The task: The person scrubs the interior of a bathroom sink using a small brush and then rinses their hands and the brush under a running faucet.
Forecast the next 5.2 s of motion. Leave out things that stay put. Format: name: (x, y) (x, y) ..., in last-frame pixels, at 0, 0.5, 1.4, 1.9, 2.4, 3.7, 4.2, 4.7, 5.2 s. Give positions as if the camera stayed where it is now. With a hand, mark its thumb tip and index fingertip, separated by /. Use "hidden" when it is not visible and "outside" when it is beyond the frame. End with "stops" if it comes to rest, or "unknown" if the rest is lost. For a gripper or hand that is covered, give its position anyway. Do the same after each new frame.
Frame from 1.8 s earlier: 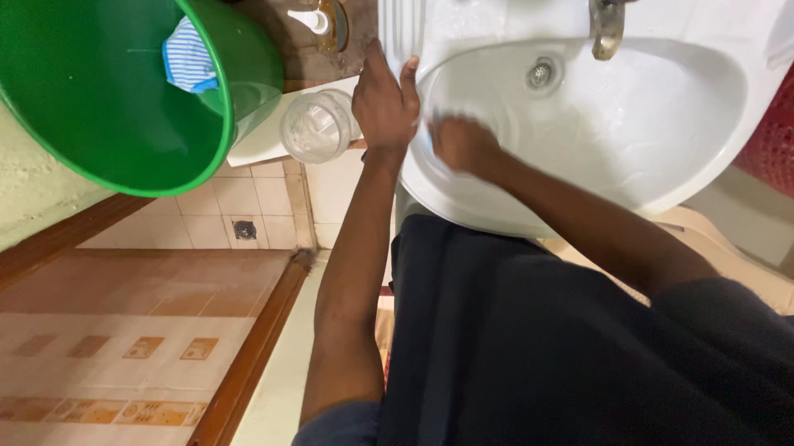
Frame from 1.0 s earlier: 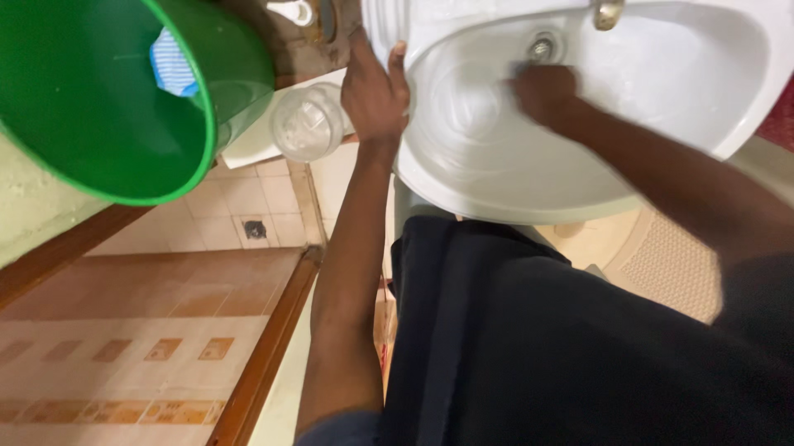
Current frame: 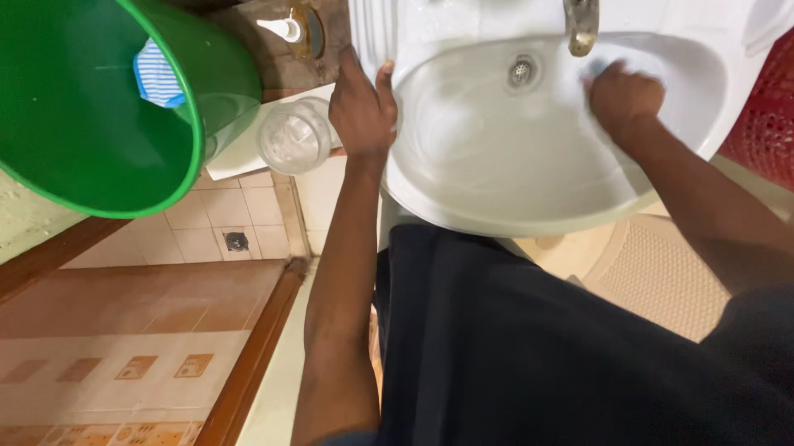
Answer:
small blue scrub brush: (598, 71) (585, 131) (449, 158) (478, 154) (535, 139) (493, 98) (555, 116) (491, 112) (566, 87)
left hand: (387, 63)/(348, 44) (382, 77)/(341, 57) (382, 75)/(341, 56) (380, 78)/(346, 62) (382, 73)/(345, 57) (373, 75)/(336, 59) (381, 75)/(347, 62) stops
right hand: (574, 85)/(604, 74) (576, 138)/(587, 133) (480, 159)/(487, 160) (495, 167)/(500, 169) (509, 157)/(515, 152) (499, 106)/(508, 103) (553, 123)/(564, 131) (491, 134)/(495, 128) (562, 97)/(563, 109)

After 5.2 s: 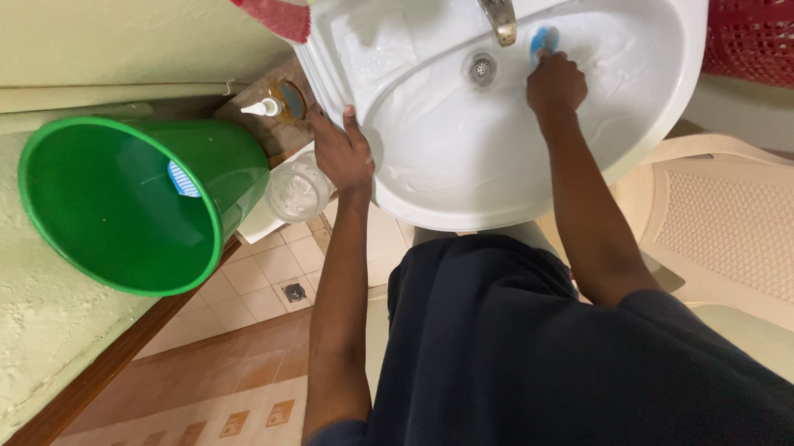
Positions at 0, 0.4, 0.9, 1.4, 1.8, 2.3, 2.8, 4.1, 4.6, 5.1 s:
small blue scrub brush: (543, 46) (483, 71) (491, 70) (442, 120) (411, 100) (465, 117) (429, 117) (487, 80) (559, 52) (523, 88)
right hand: (542, 57)/(549, 68) (484, 78)/(490, 92) (494, 78)/(508, 94) (455, 138)/(459, 136) (415, 117)/(431, 113) (471, 131)/(486, 135) (434, 129)/(452, 119) (490, 85)/(505, 95) (552, 75)/(565, 85) (526, 103)/(540, 107)

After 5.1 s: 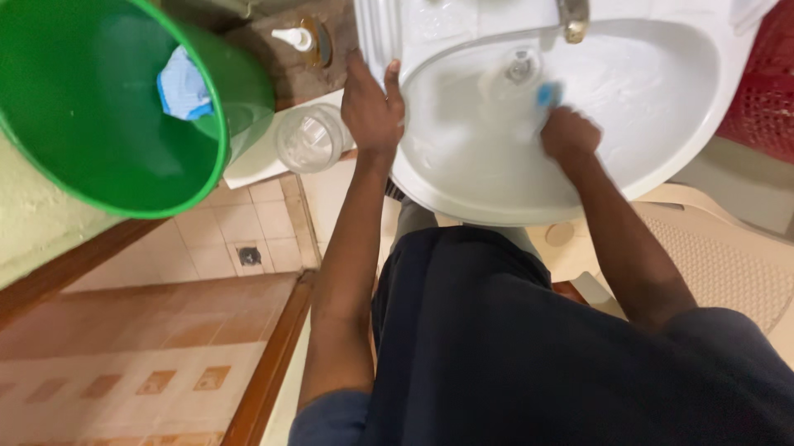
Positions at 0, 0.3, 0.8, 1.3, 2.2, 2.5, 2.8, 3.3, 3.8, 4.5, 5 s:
small blue scrub brush: (548, 98) (502, 90) (557, 70) (391, 139) (577, 70) (459, 135) (504, 129) (418, 154) (498, 71) (466, 103) (460, 89)
left hand: (393, 62)/(357, 48) (394, 65)/(354, 50) (370, 66)/(332, 53) (218, 177)/(179, 168) (388, 53)/(312, 40) (393, 53)/(318, 45) (393, 60)/(320, 49) (395, 57)/(329, 53) (397, 60)/(330, 57) (403, 56)/(338, 53) (405, 57)/(338, 57)
right hand: (549, 113)/(558, 121) (503, 124)/(508, 122) (553, 96)/(555, 96) (405, 158)/(407, 158) (579, 85)/(580, 100) (476, 154)/(469, 145) (518, 136)/(517, 139) (428, 163)/(436, 174) (498, 84)/(504, 103) (475, 112)/(490, 114) (445, 97)/(490, 53)

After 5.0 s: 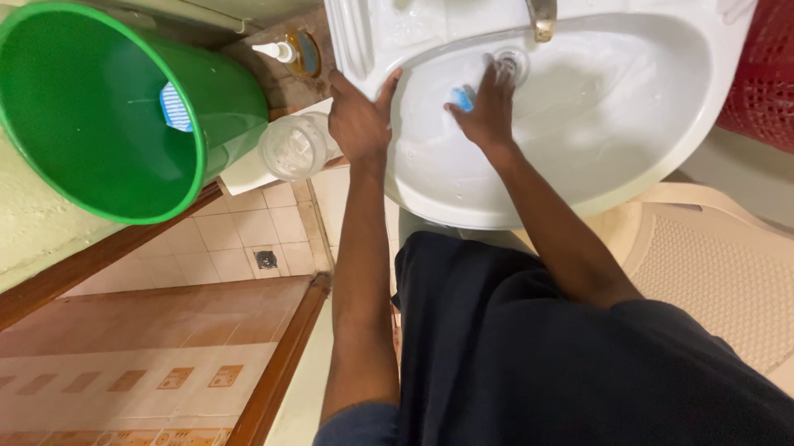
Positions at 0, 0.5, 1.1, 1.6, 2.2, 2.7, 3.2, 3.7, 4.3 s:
small blue scrub brush: (464, 99) (460, 115) (443, 129) (474, 103) (487, 122) (489, 137) (472, 140) (500, 65) (440, 84)
right hand: (449, 108)/(492, 62) (448, 124)/(449, 102) (443, 142)/(451, 111) (475, 120)/(480, 82) (491, 135)/(492, 112) (493, 148)/(493, 132) (481, 154)/(474, 129) (491, 80)/(510, 56) (441, 100)/(443, 83)

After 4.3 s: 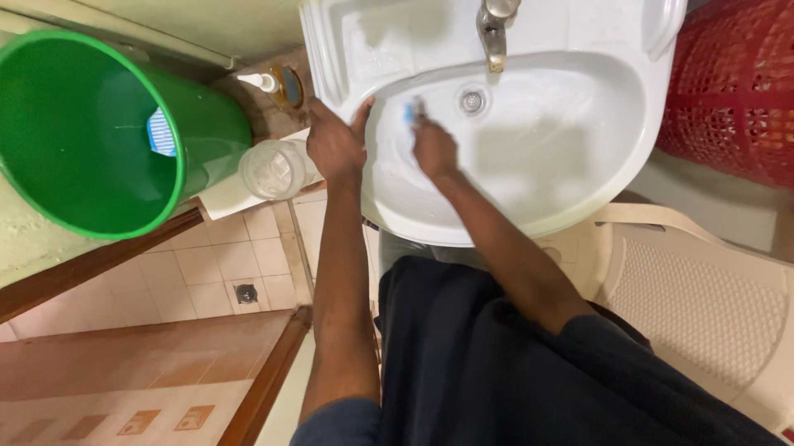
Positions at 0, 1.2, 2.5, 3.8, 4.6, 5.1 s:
small blue scrub brush: (414, 114) (561, 99) (456, 167) (415, 174) (461, 109) (447, 126)
right hand: (416, 128)/(417, 113) (572, 112)/(564, 88) (467, 177)/(461, 166) (418, 178)/(421, 177) (465, 127)/(468, 99) (452, 142)/(448, 120)

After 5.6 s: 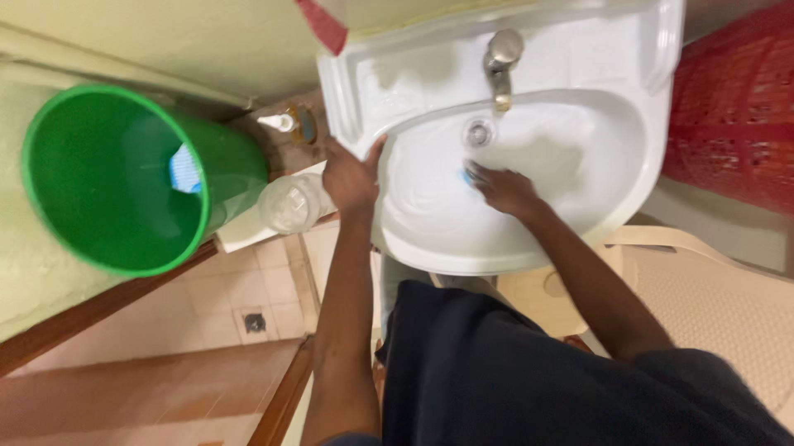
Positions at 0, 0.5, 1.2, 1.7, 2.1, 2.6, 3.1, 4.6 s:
small blue scrub brush: (473, 175) (493, 187) (467, 146) (456, 140) (457, 211) (420, 220) (398, 201) (536, 153)
right hand: (475, 184)/(468, 164) (507, 190)/(491, 178) (461, 172)/(463, 152) (461, 151)/(462, 135) (469, 216)/(464, 207) (432, 229)/(424, 214) (404, 208)/(402, 202) (550, 166)/(546, 151)

